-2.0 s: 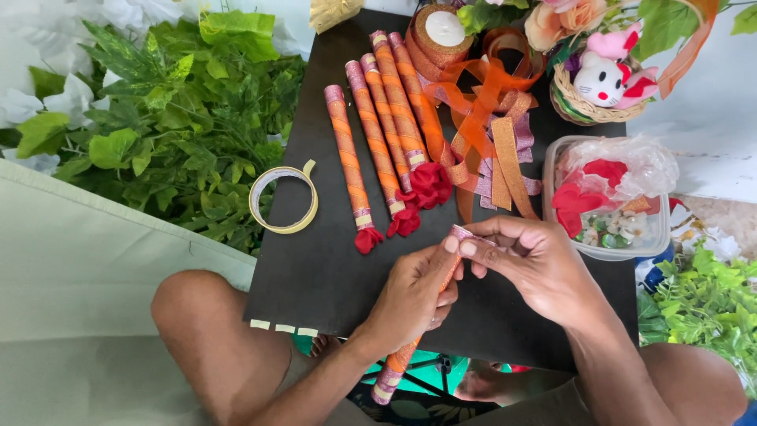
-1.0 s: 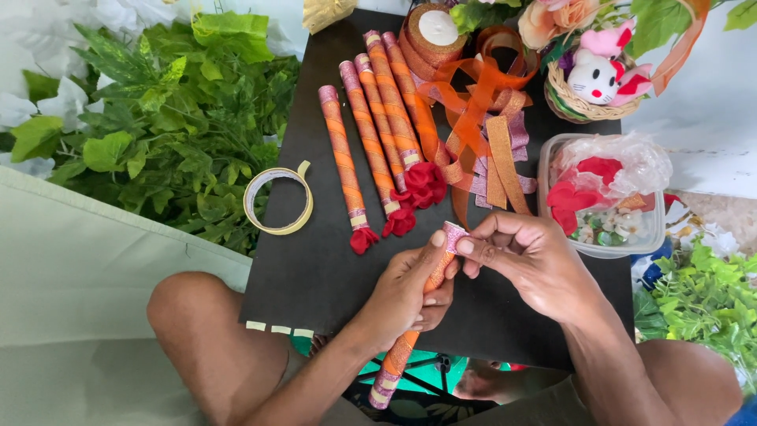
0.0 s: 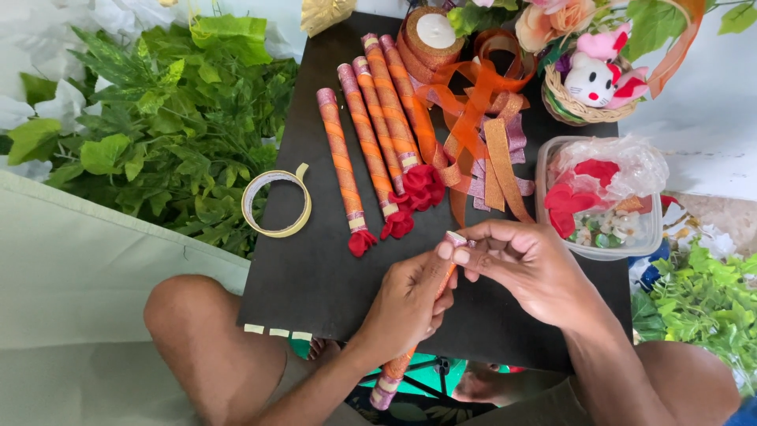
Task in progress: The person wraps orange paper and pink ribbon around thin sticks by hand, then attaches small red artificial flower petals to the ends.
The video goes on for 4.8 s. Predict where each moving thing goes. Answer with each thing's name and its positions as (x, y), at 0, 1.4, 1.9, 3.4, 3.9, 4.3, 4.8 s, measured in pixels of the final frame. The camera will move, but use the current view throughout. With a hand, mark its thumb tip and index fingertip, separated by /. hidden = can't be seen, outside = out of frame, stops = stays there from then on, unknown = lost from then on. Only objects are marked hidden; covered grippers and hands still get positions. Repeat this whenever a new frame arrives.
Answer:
orange wrapped stick with pink ribbon ends: (418, 321) (418, 324) (416, 328) (417, 331) (305, 394) outside outside
left hand: (450, 244)/(446, 293) (437, 232)/(443, 286) (438, 239)/(440, 293) (454, 252)/(455, 294) (290, 319)/(323, 347) (213, 363)/(255, 377) (241, 361)/(275, 376)
right hand: (455, 263)/(442, 249) (460, 252)/(462, 263) (458, 262)/(444, 233) (460, 255)/(478, 277) (384, 389)/(385, 396) (325, 355)/(322, 360) (315, 337)/(318, 346)

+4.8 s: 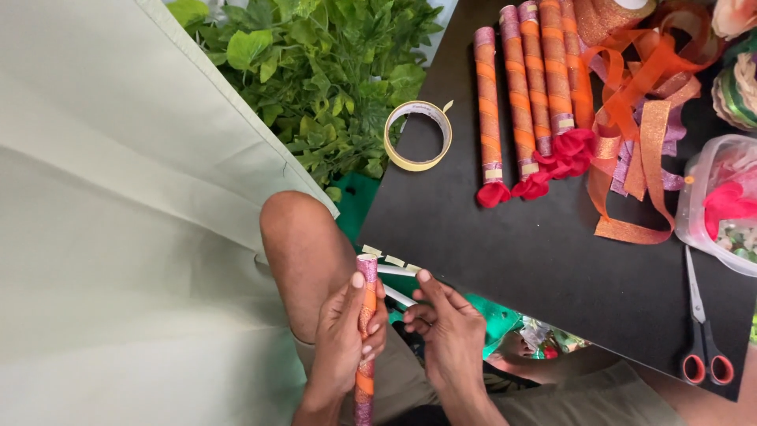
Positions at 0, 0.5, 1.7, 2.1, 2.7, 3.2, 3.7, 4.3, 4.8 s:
orange wrapped stick with pink ribbon ends: (367, 341) (373, 340) (567, 314) (567, 316) (568, 320) (571, 325) (573, 328) (573, 329) (566, 333)
small piece of cream tape: (414, 269) (418, 275) (622, 259) (619, 260) (616, 261) hidden hidden (643, 275) (634, 268)
left hand: (358, 277)/(384, 299) (366, 276)/(390, 298) (605, 262)/(594, 287) (609, 265)/(594, 292) (607, 268)/(596, 297) (612, 268)/(596, 301) (615, 269)/(608, 307) (614, 264)/(615, 309) (607, 268)/(608, 315)
right hand: (423, 274)/(420, 283) (428, 280)/(425, 291) (612, 264)/(610, 275) (608, 259)/(604, 273) (605, 261)/(606, 273) (608, 265)/(607, 281) (607, 275)/(587, 253) (612, 277)/(598, 312) (598, 282)/(588, 285)

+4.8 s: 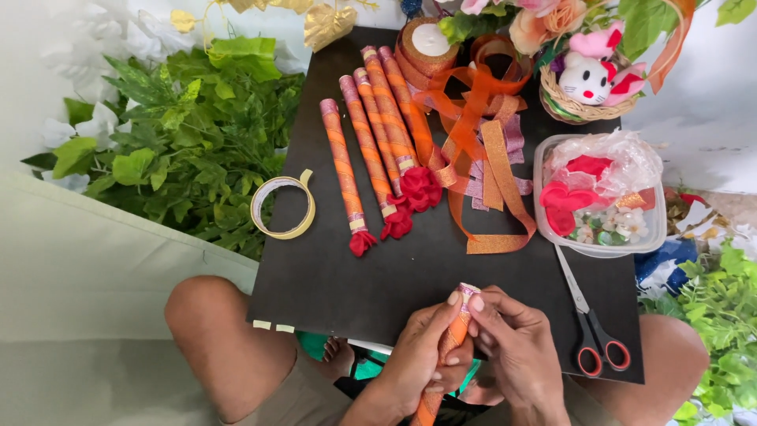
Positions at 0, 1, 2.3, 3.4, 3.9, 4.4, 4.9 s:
orange wrapped stick with pink ribbon ends: (444, 363) (420, 348) (430, 301) (443, 336) (437, 339) stops
small piece of cream tape: (461, 291) (447, 281) hidden hidden hidden hidden hidden
red artificial flower petals: (564, 202) (564, 202) (573, 209) (530, 294) (524, 300) (521, 303) (515, 303)
left hand: (457, 293)/(468, 337) (434, 277)/(467, 312) (485, 232)/(494, 273) (505, 266)/(492, 344) (505, 265)/(492, 342) (505, 266)/(492, 340) (518, 289)/(491, 340)
right hand: (473, 302)/(467, 307) (517, 315)/(506, 295) (610, 209)/(615, 210) (546, 285)/(544, 280) (550, 296)/(535, 281) (544, 291)/(531, 272) (539, 286)/(540, 255)

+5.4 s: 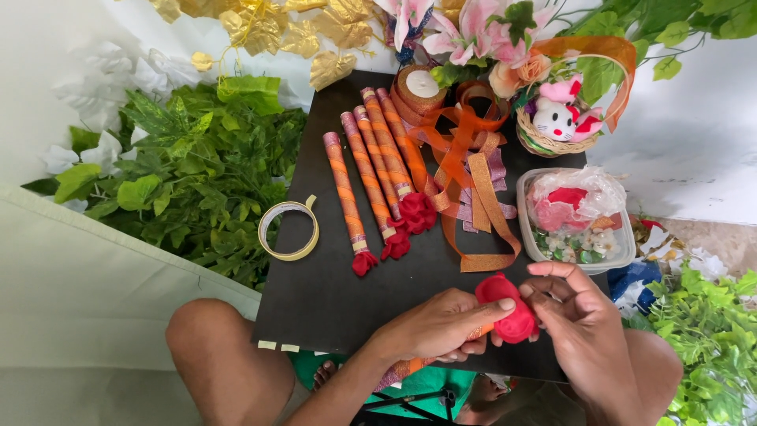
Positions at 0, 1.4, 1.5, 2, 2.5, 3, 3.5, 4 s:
orange wrapped stick with pink ribbon ends: (444, 349) (457, 342) (461, 341) (455, 344) (453, 343) (453, 343) (449, 339) (440, 336)
small white flower on a wire stem: hidden hidden hidden hidden hidden (619, 247) (545, 303) (516, 313)
left hand: (515, 299)/(497, 348) (513, 292)/(477, 340) (514, 291)/(489, 345) (512, 298)/(491, 350) (513, 297)/(489, 352) (510, 304)/(481, 346) (503, 299)/(468, 342) (497, 289)/(470, 342)
right hand: (533, 300)/(529, 271) (519, 349)/(522, 305) (520, 350)/(525, 306) (536, 348)/(534, 298) (622, 251)/(617, 242) (612, 243)/(610, 245) (551, 300)/(547, 293) (520, 317)/(517, 311)

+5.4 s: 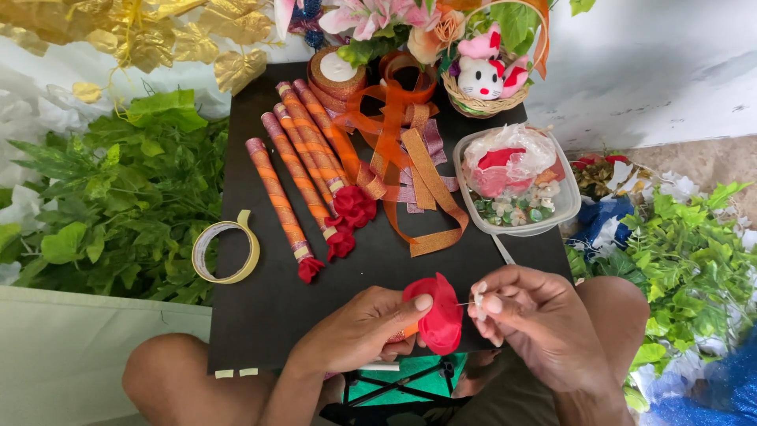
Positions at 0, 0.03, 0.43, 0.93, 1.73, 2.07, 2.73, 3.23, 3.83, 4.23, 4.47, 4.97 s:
orange wrapped stick with pink ribbon ends: (381, 346) (381, 345) (389, 345) (392, 342) (396, 348) (388, 349) (385, 356) (381, 363) (379, 361) (371, 363) stops
red artificial flower petals: (438, 314) (438, 314) (445, 317) (448, 317) (469, 344) (473, 348) (482, 357) (493, 362) (489, 366) (480, 365) (488, 369) (484, 374)
small white flower on a wire stem: (478, 302) (477, 302) (471, 306) (458, 315) hidden hidden hidden hidden hidden hidden hidden hidden
left hand: (434, 299)/(392, 338) (435, 299)/(392, 339) (440, 302)/(393, 330) (449, 311)/(410, 338) (459, 339)/(420, 363) (471, 344)/(411, 359) (480, 359)/(406, 363) (486, 374)/(410, 383) (479, 379)/(407, 387) (471, 374)/(399, 377) (471, 381)/(402, 386) (472, 384)/(401, 384)
right hand: (485, 305)/(475, 295) (482, 306)/(473, 297) (476, 308)/(467, 300) (459, 312)/(452, 307) (467, 341)/(467, 331) (462, 346)/(467, 337) (471, 351)/(475, 349) (479, 351)/(477, 343) (480, 357)/(471, 347) (475, 357)/(467, 357) (480, 364)/(473, 361) (477, 366)/(468, 362)

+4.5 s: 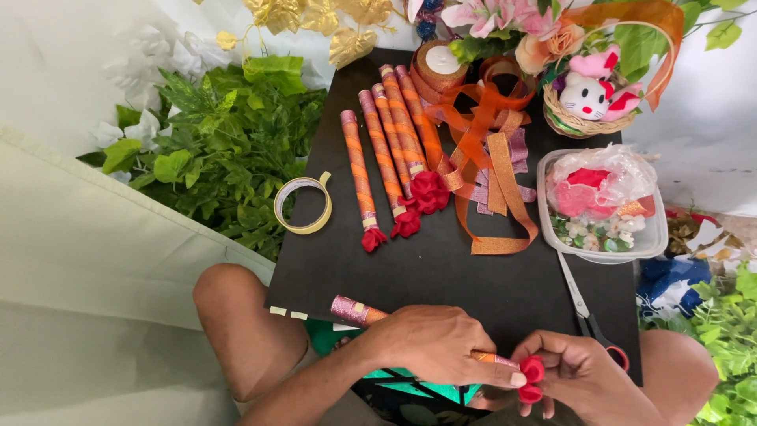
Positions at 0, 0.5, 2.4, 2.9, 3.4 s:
orange wrapped stick with pink ribbon ends: (426, 337) (425, 341) (420, 354) (397, 195) (384, 197)
red artificial flower petals: (531, 379) (525, 383) hidden (417, 281) (407, 272)
right hand: (517, 377)/(510, 371) (513, 377)/(503, 372) (425, 367)/(429, 377) (384, 184)/(406, 157) (371, 182)/(396, 175)

